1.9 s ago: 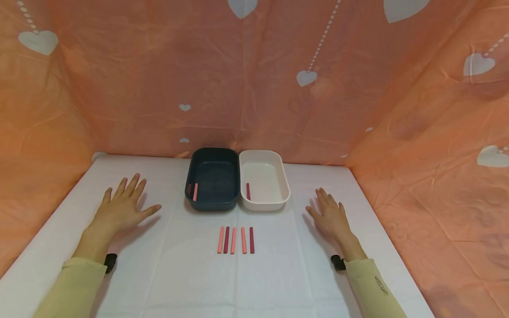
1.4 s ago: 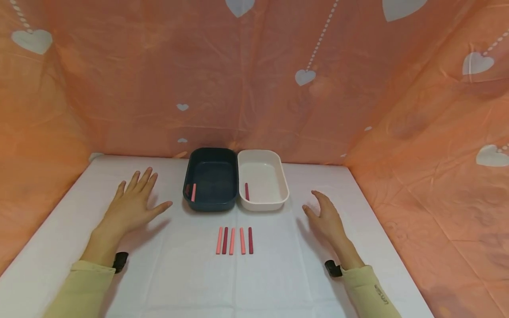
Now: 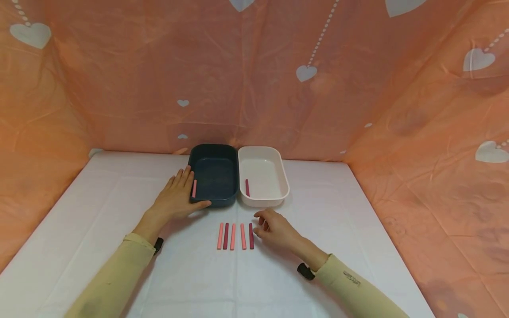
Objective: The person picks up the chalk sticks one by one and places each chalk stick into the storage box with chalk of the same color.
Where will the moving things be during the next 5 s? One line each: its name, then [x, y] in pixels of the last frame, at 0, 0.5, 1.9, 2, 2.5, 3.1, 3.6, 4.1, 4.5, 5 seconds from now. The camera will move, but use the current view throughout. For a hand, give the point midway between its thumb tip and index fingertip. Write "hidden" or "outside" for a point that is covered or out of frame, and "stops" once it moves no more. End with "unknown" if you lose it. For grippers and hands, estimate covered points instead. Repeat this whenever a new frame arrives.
dark red chalk stick: [251, 236] [251, 236] [250, 236] [251, 236] [255, 222] [264, 194] [262, 180] [258, 181] [256, 182] [253, 187]
right hand: [252, 224] [245, 232] [245, 232] [245, 231] [251, 218] [260, 190] [259, 176] [254, 175] [251, 178] [248, 183]

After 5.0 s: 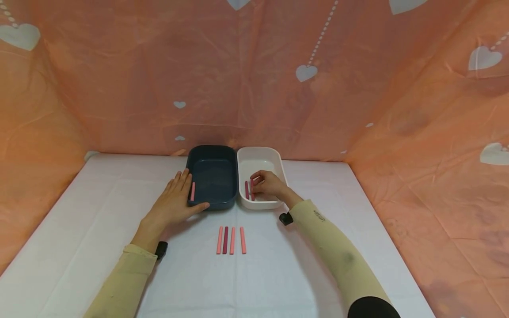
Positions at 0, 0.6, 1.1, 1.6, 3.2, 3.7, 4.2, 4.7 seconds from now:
right hand: [248, 185] [247, 186] [248, 185] [252, 177] [239, 233] stops

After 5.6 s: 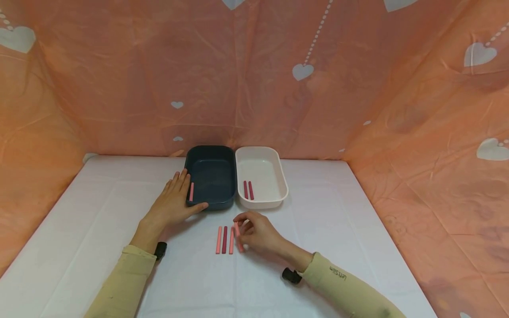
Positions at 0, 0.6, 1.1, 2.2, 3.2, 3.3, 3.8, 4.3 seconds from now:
pink chalk stick: [239, 238] [231, 213] [222, 193] [199, 188] stops
right hand: [233, 231] [227, 208] [218, 188] [196, 180] stops

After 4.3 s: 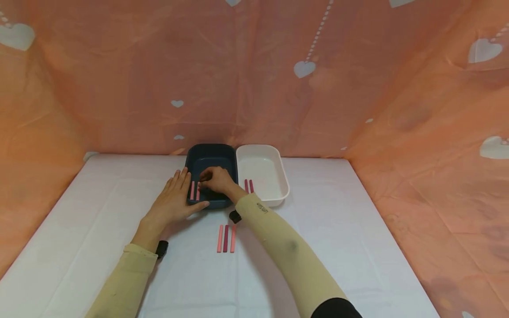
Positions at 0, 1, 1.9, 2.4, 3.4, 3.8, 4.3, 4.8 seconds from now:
pink chalk stick: [233, 239] [233, 239] [233, 239] [233, 239] [233, 239] [232, 239] [231, 239] [227, 228]
right hand: [196, 180] [218, 183] [232, 230] [228, 235] [228, 236] [227, 234] [226, 233] [224, 222]

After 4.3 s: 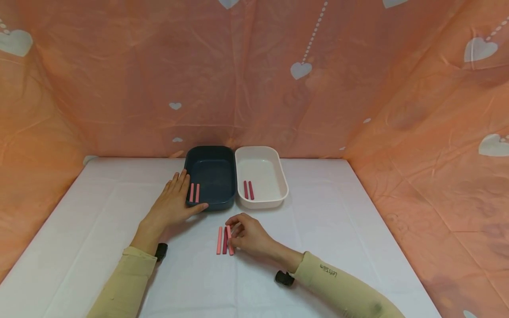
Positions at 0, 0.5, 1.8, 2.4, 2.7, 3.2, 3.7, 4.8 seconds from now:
pink chalk stick: [230, 240] [225, 230] [210, 187] [204, 191] stops
right hand: [225, 234] [223, 224] [207, 179] [201, 183] [199, 185] [197, 184] [197, 184] [204, 178]

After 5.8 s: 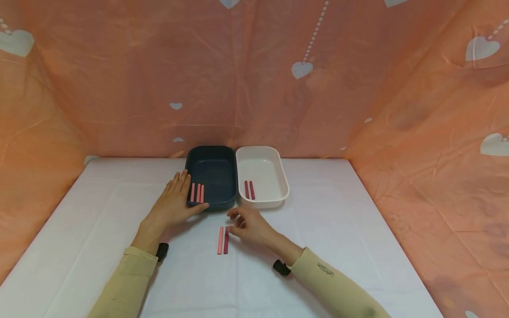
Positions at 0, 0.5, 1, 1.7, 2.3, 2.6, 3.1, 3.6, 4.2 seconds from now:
dark red chalk stick: [226, 240] [226, 240] [226, 240] [225, 241] [224, 243] [224, 243] [227, 233] [236, 213] [248, 186]
right hand: [225, 224] [223, 234] [221, 237] [221, 235] [216, 236] [216, 236] [221, 226] [229, 205] [243, 179]

